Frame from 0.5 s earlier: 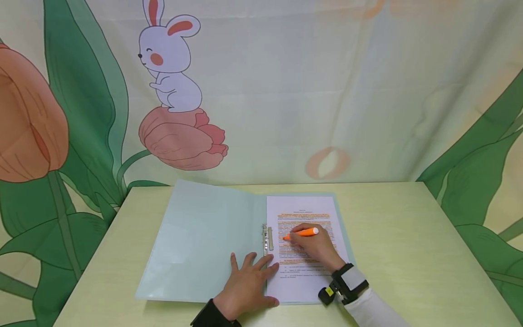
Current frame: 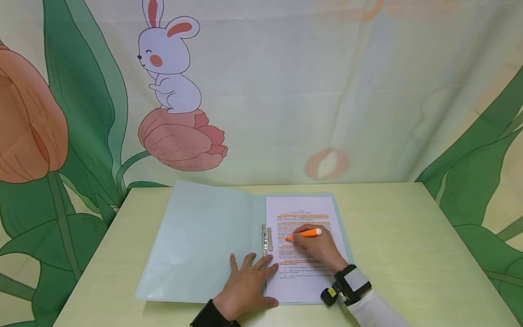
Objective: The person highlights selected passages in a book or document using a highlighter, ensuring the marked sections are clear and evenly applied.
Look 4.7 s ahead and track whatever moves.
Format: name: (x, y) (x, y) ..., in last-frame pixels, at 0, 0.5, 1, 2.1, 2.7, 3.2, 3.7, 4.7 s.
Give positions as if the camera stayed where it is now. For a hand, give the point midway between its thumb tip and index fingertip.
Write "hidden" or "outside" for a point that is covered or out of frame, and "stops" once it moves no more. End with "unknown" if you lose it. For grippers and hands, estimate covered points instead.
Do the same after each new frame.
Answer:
orange highlighter: (304, 234) (307, 235) (310, 235) (318, 235) (322, 235) (327, 234) (329, 234) (337, 235)
right hand: (285, 227) (287, 227) (289, 227) (296, 227) (300, 227) (304, 227) (306, 227) (312, 227)

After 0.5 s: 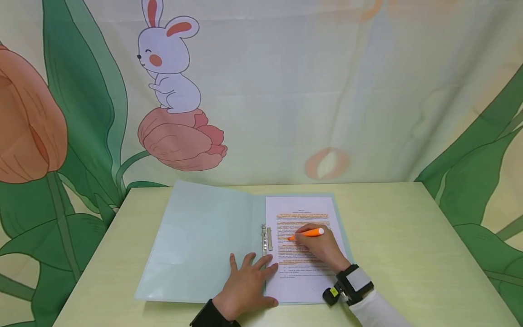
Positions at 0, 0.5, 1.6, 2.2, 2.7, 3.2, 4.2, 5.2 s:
orange highlighter: (306, 234) (310, 234) (317, 234) (322, 234) (327, 234) (329, 234) (337, 234) (345, 235)
right hand: (287, 227) (289, 227) (296, 227) (300, 226) (304, 227) (306, 227) (312, 227) (319, 227)

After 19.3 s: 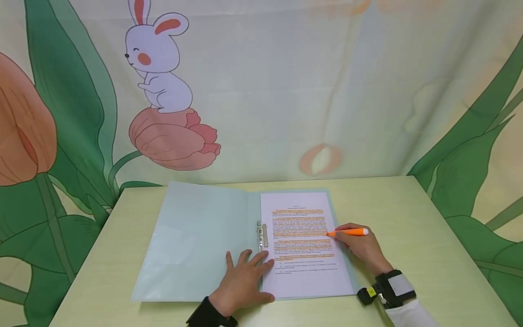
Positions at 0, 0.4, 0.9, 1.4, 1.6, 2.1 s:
orange highlighter: (348, 233) (350, 233) (350, 233) (356, 225) (349, 222) (331, 218)
right hand: (322, 224) (324, 224) (324, 224) (327, 216) (322, 213) (305, 210)

